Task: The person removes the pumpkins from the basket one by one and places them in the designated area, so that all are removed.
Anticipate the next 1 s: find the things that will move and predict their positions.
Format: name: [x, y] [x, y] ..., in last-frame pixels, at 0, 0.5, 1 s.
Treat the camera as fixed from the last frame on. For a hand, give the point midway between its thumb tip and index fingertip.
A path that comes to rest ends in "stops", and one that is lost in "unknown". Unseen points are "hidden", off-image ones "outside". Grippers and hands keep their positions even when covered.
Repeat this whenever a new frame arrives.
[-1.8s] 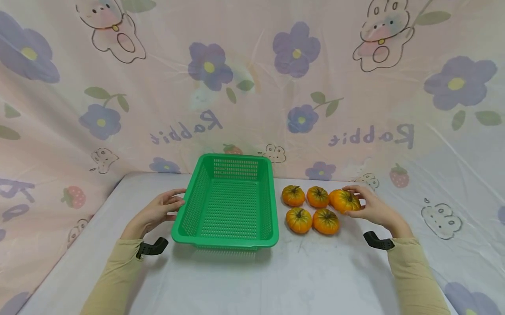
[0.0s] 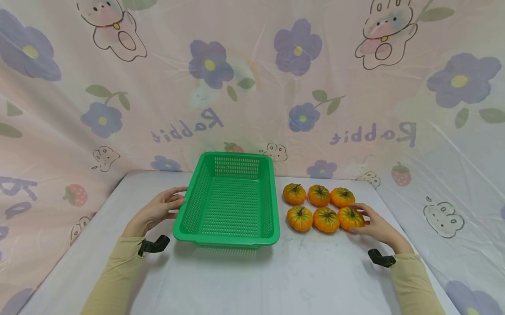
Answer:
right hand: [354, 218] [358, 216] [361, 208]

